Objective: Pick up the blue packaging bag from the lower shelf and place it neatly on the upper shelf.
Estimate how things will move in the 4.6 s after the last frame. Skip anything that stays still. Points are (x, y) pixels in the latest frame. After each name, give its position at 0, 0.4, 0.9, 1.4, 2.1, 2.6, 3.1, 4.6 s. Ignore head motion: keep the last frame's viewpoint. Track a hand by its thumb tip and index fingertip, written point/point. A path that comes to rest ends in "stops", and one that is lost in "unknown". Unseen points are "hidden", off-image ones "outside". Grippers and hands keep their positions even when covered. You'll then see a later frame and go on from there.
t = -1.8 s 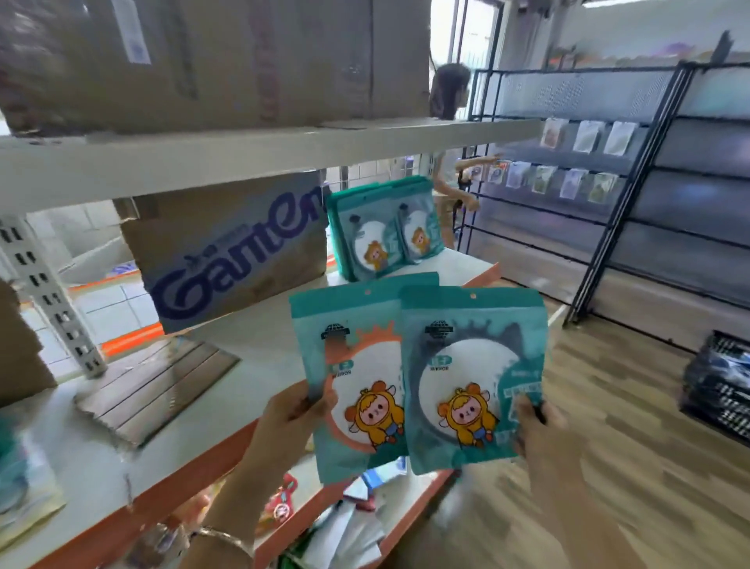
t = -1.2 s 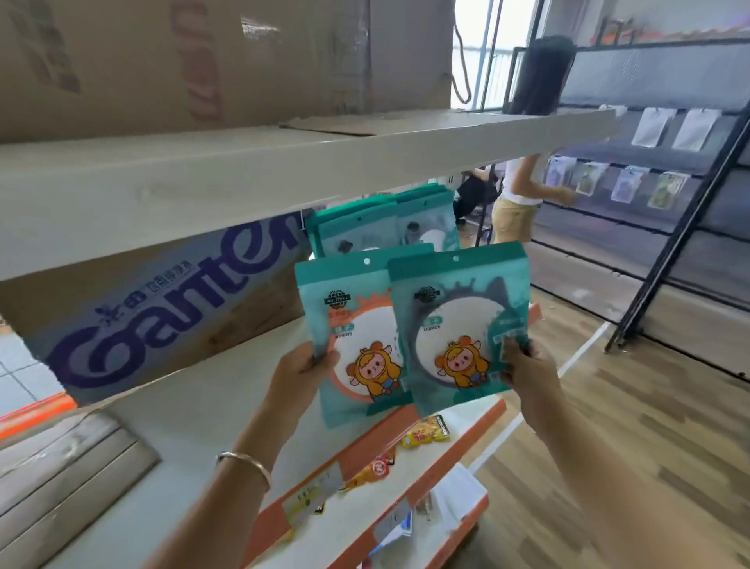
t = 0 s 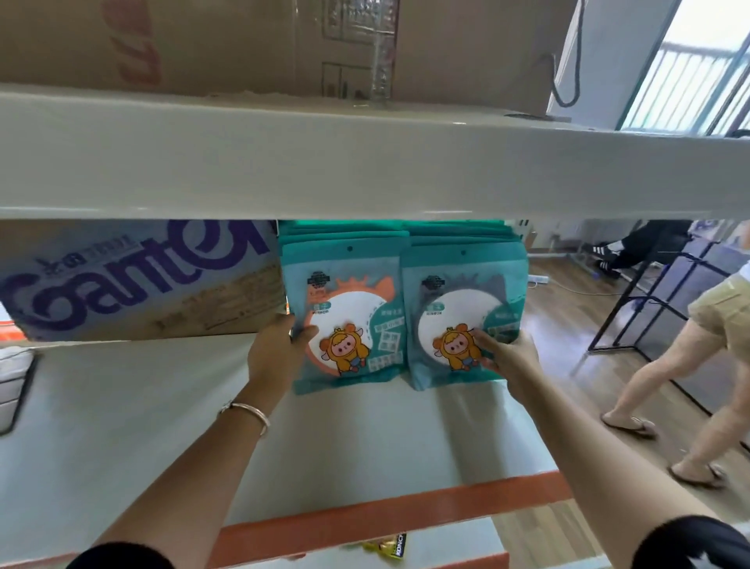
teal bag with dark gray mirror: (462, 314) (466, 310) (467, 312) (467, 309) (436, 348) (436, 348) (436, 348) hidden
left hand: (314, 323)/(302, 325) (317, 326)/(301, 327) (389, 393)/(385, 374) (387, 394)/(384, 371) (370, 451)/(363, 410) outside outside outside
right hand: (472, 332)/(484, 331) (469, 324)/(487, 331) (440, 383)/(437, 385) (441, 380)/(433, 369) (426, 424)/(429, 393) outside outside outside

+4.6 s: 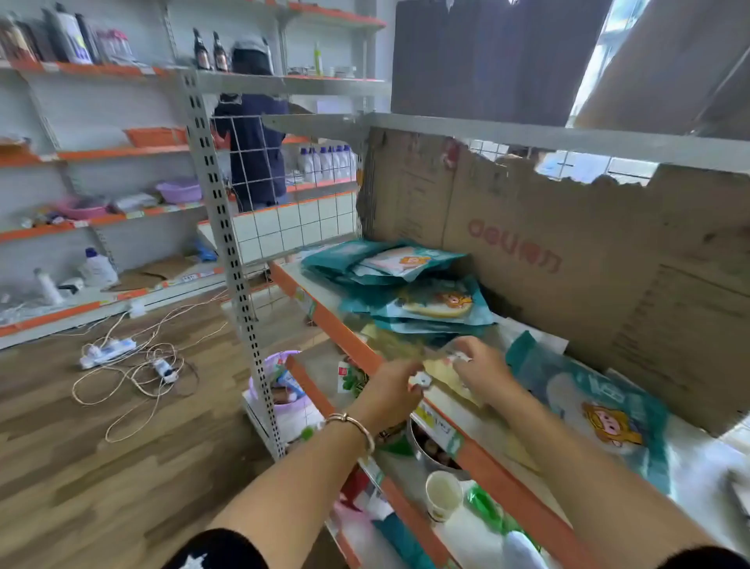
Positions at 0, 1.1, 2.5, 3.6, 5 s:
teal bag with yellow mirror: (431, 302) (409, 317) (413, 350) (489, 381) hidden
teal bag with gray-green mirror: hidden (455, 306) (471, 338) (588, 429) hidden
left hand: (418, 383)/(421, 363) (379, 313)/(378, 314) (398, 315)/(394, 313) (452, 353)/(451, 361) unknown
right hand: (456, 360)/(452, 342) (415, 356)/(416, 369) (491, 391)/(486, 400) (631, 476)/(635, 471) unknown

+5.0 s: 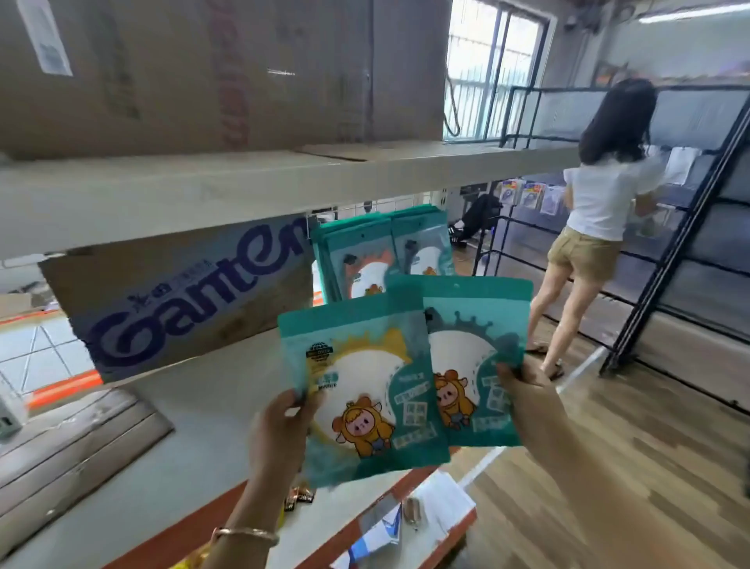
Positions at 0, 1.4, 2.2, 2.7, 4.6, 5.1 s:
teal bag with yellow mirror: (361, 389) (393, 272) (402, 269) (404, 264) (413, 306) hidden
teal bag with gray-green mirror: (469, 358) (430, 263) (434, 260) (435, 258) hidden hidden
left hand: (318, 391)/(319, 401) (365, 297)/(350, 298) (379, 312)/(374, 311) (424, 319)/(410, 305) outside unknown
right hand: (496, 367)/(488, 356) (441, 283)/(449, 270) (448, 287)/(451, 285) (442, 301)/(433, 303) (311, 483)/(275, 466) outside

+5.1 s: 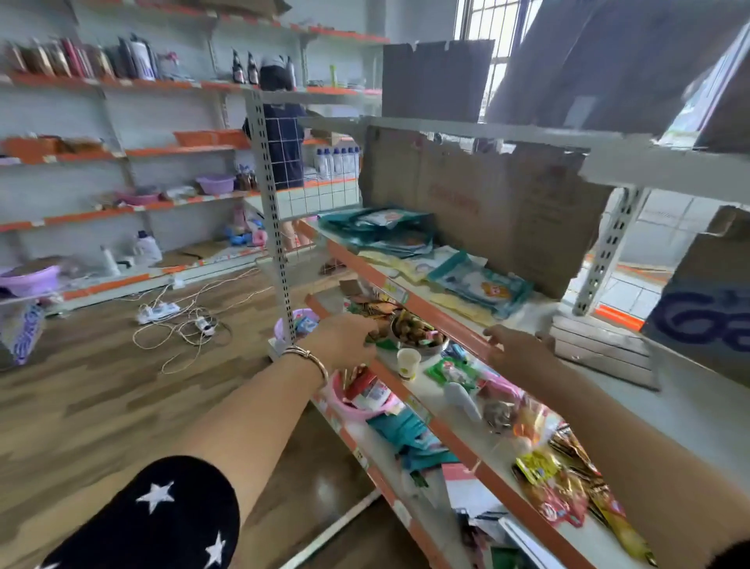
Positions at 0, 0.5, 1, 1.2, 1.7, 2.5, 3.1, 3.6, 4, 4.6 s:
teal bag with gray mirror: (398, 244) (398, 244) (398, 244) (398, 244) (398, 244) (398, 244) (392, 246) (391, 246) (382, 248) (372, 254)
left hand: (372, 345)/(371, 341) (361, 286)/(368, 276) (370, 249)/(374, 249) (372, 250)/(379, 249) (380, 253)/(383, 253) (382, 253)/(385, 255) (381, 256)/(385, 252) (381, 254)/(385, 253) (369, 244)/(367, 244) (354, 246)/(348, 248)
right hand: (495, 348)/(483, 332) (437, 287)/(433, 277) (412, 255)/(407, 255) (401, 252)/(400, 253) (398, 245)/(396, 244) (398, 247)/(398, 245) (398, 249)/(397, 245) (402, 246)/(398, 245) (367, 244)/(369, 247) (403, 243)/(404, 249)

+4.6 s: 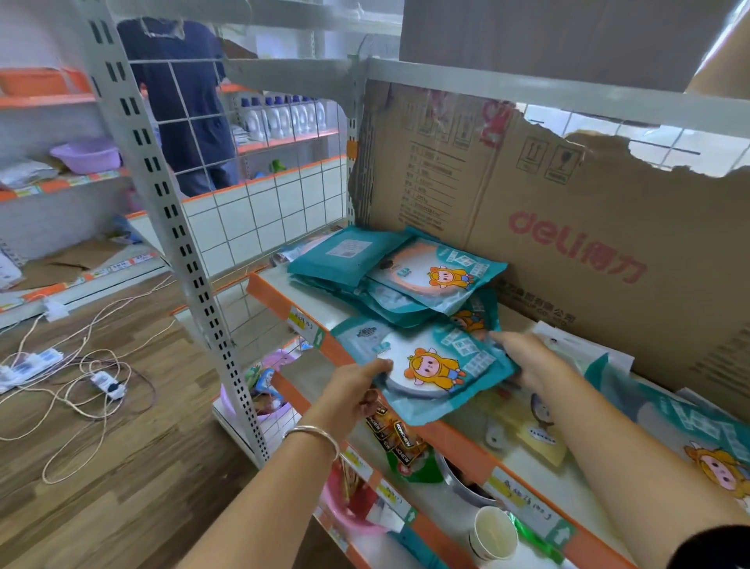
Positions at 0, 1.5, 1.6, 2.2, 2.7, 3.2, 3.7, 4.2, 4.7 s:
teal bag with gray mirror: (422, 361) (497, 427) (511, 429) outside outside outside outside outside outside
teal bag with orange mirror: (475, 317) (634, 479) (657, 501) hidden hidden hidden hidden hidden hidden
left hand: (395, 368)/(386, 379) (460, 393)/(444, 397) (476, 393)/(468, 399) outside unknown
right hand: (483, 340)/(482, 347) (664, 468)/(660, 477) (704, 508)/(695, 504) unknown

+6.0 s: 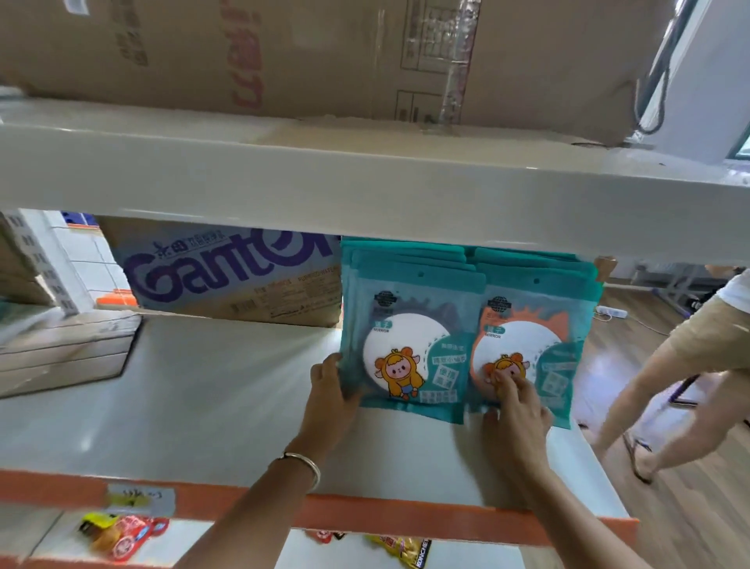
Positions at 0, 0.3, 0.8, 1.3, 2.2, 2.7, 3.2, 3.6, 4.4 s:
teal bag with gray mirror: (412, 340) (427, 330) (427, 330) hidden hidden hidden hidden hidden hidden
left hand: (365, 385)/(344, 355) (274, 403)/(281, 385) outside outside outside outside outside outside outside
right hand: (498, 414)/(498, 372) (399, 407)/(386, 388) (12, 454)/(22, 415) outside outside outside outside outside outside

